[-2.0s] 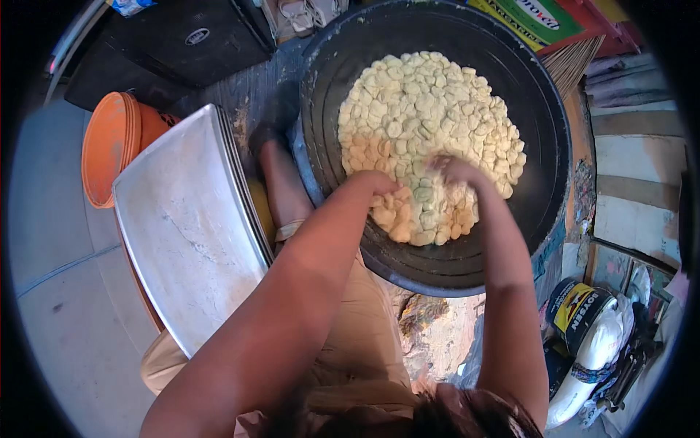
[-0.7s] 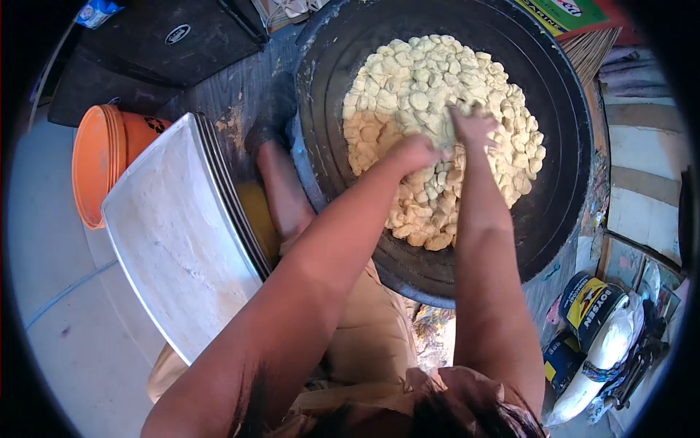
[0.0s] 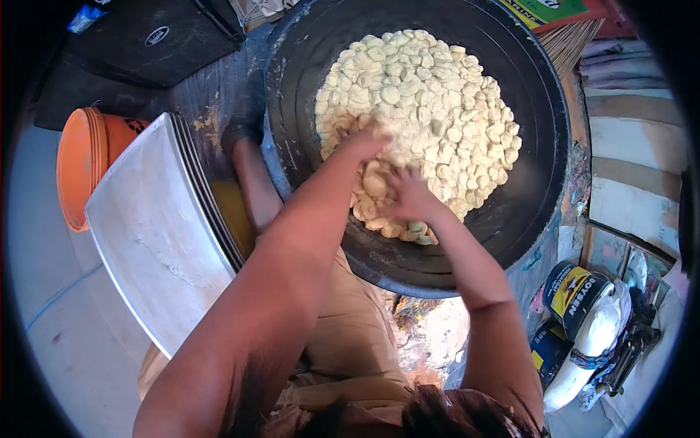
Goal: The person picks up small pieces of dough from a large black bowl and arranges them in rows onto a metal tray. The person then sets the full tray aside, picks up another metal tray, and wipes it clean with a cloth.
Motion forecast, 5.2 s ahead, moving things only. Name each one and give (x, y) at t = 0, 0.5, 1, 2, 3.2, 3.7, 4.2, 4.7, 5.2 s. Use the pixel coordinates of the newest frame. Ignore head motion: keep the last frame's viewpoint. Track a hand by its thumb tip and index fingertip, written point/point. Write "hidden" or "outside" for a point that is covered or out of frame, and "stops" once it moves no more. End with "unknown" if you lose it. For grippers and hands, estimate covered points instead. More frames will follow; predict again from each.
heap of dough pieces: hidden hidden (389, 194) (413, 190) (201, 277) (196, 304) (184, 308) (192, 318) (204, 289)
left hand: (394, 135)/(368, 116) (405, 139)/(385, 126) (409, 160)/(388, 140) (396, 206)/(409, 171) (181, 310)/(156, 285) (171, 321)/(155, 299) (161, 323)/(147, 302) (175, 327)/(158, 309) (174, 309)/(160, 292)
right hand: (381, 211)/(382, 168) (380, 191)/(395, 160) (395, 210)/(405, 183) (413, 207)/(423, 171) (237, 141)/(236, 122) (243, 168)/(243, 163) (232, 147)/(231, 141) (212, 155)/(209, 159) (253, 116)/(254, 113)

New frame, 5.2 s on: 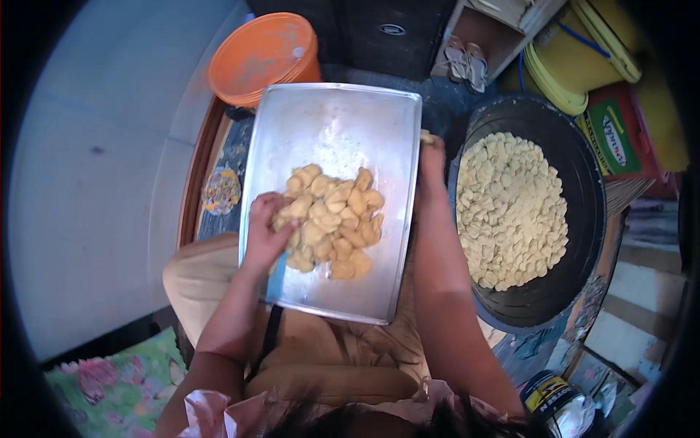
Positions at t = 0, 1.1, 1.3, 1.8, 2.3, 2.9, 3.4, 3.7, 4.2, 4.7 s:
left hand: (298, 216)/(293, 194) (311, 108)/(314, 91) (325, 112)/(329, 98) (348, 106)/(350, 85) (363, 102)/(364, 90) (360, 99)/(365, 81) (320, 100)/(320, 79) (309, 100)/(309, 81) (346, 104)/(345, 85) (325, 138)/(331, 126)
right hand: (430, 135)/(429, 134) (335, 112)/(333, 91) (358, 112)/(358, 97) (370, 107)/(382, 91) (375, 107)/(375, 86) (395, 122)/(390, 101) (357, 119)/(358, 88) (357, 105)/(358, 79) (389, 110)/(401, 84) (346, 140)/(348, 122)

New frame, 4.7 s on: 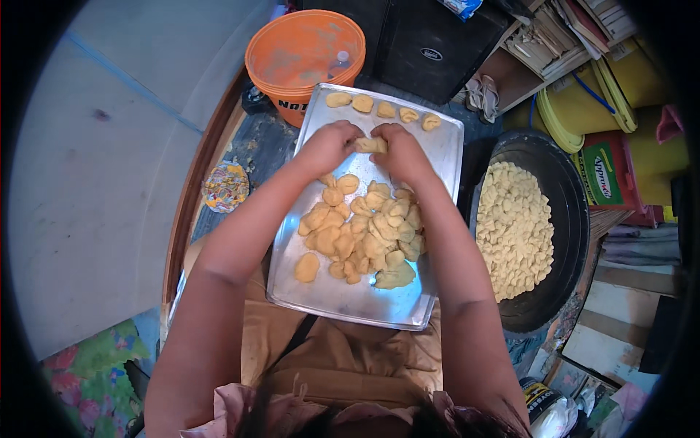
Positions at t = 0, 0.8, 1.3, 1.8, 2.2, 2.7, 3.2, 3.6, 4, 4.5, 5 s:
small dough piece: hidden hidden hidden (386, 136) (403, 140) (393, 178) (383, 132) stops
left hand: (358, 148)/(364, 137) (359, 130)/(362, 117) (386, 142)/(394, 124) (381, 144)/(383, 130) (397, 122)/(399, 112) (385, 163)/(389, 162) (378, 123)/(379, 114) (372, 132)/(378, 119) (363, 133)/(368, 114) (357, 131)/(361, 114) (335, 213)/(341, 193)
right hand: (378, 153)/(381, 136) (382, 148)/(385, 129) (411, 146)/(415, 132) (410, 149)/(415, 132) (393, 147)/(408, 120) (393, 188)/(396, 176) (377, 133)/(388, 126) (392, 123)/(394, 121) (431, 146)/(436, 132) (409, 146)/(411, 126) (395, 191)/(394, 175)

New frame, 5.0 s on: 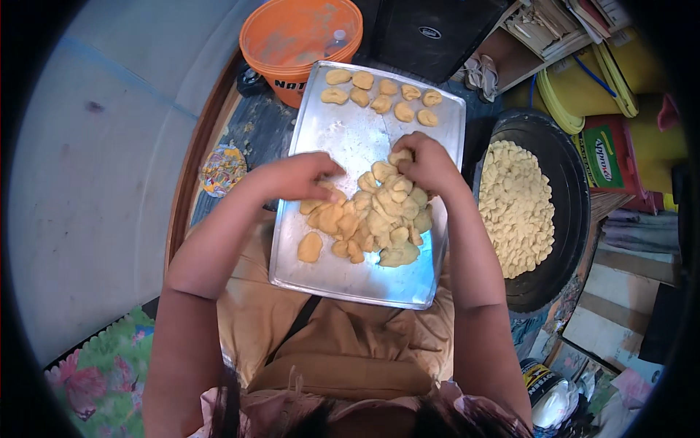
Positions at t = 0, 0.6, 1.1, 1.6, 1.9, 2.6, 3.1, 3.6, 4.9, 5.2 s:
small dough piece: (326, 186) (316, 122) (330, 112) stops
small dough piece: hidden hidden (323, 184) (323, 184) (323, 184) (323, 184) (327, 133) hidden (329, 131) (329, 131)
small dough piece: hidden hidden hidden hidden hidden hidden hidden hidden (395, 178) (426, 155)
left hand: (335, 192)/(341, 172) (321, 125)/(317, 107) (332, 122)/(327, 106) (354, 126)/(355, 108) (374, 132)/(376, 113) (370, 154)/(373, 139) (330, 144)/(328, 127) (348, 151)/(349, 133) (388, 158)/(396, 152) (381, 186)/(383, 177)
right hand: (395, 168)/(394, 152) (325, 194)/(321, 176) (369, 155)/(375, 133) (354, 177)/(355, 155) (399, 141)/(410, 127) (411, 166)/(418, 148) (364, 156)/(365, 145) (363, 183)/(365, 169) (402, 181)/(404, 167) (432, 168)/(432, 156)

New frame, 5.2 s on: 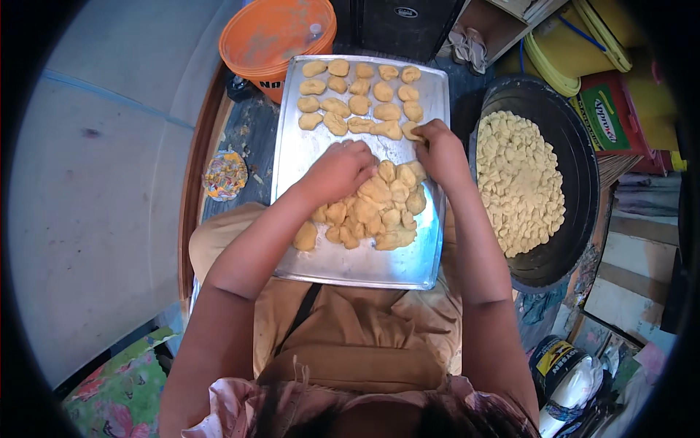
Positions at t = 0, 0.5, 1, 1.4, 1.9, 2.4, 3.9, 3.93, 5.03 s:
small dough piece: hidden (345, 205) (309, 141) (306, 143) stops
small dough piece: hidden hidden hidden hidden (404, 192) (395, 163) (382, 150) stops
left hand: (370, 168)/(372, 160) (354, 206)/(357, 198) (303, 146)/(311, 130) (334, 156)/(336, 141) (352, 150)/(362, 139) (377, 163)/(388, 147) (356, 180)/(359, 164) (358, 180)/(361, 164) (349, 188)/(352, 168)
right hand: (421, 144)/(419, 132) (385, 191)/(388, 182) (323, 198)/(321, 180) (367, 171)/(368, 154) (396, 196)/(395, 179) (402, 168)/(410, 143) (387, 191)/(386, 164) (384, 192)/(384, 163) (363, 198)/(363, 167)

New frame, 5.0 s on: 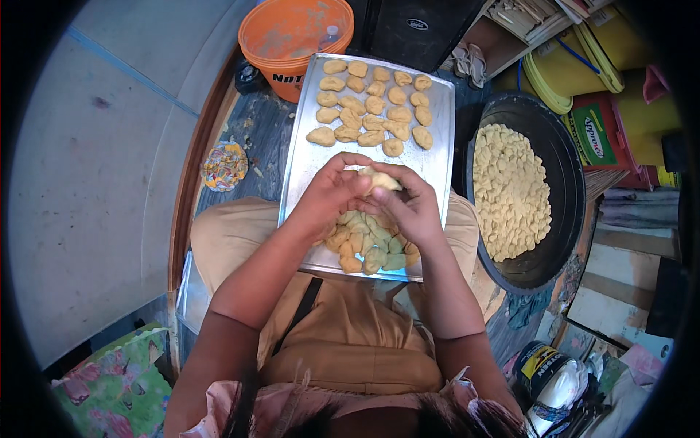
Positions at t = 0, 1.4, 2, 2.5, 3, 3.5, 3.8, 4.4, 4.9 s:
large lump of dough: (378, 182) (367, 182) (370, 182) (370, 189) (364, 192) (366, 189) (365, 199) (422, 154) (415, 157)
left hand: (366, 177)/(368, 160) (357, 167)/(361, 176) (356, 175)/(359, 166) (359, 189)/(362, 175) (364, 188)/(362, 181) (362, 180)/(360, 176) (366, 196)/(361, 190) (318, 159)/(316, 137) (310, 155)/(311, 145)
right hand: (377, 187)/(379, 159) (368, 189)/(367, 167) (376, 189)/(379, 166) (389, 194)/(386, 176) (368, 203)/(371, 183) (360, 199)/(366, 169) (365, 202)/(370, 192) (412, 160)/(422, 143) (423, 159)/(428, 150)

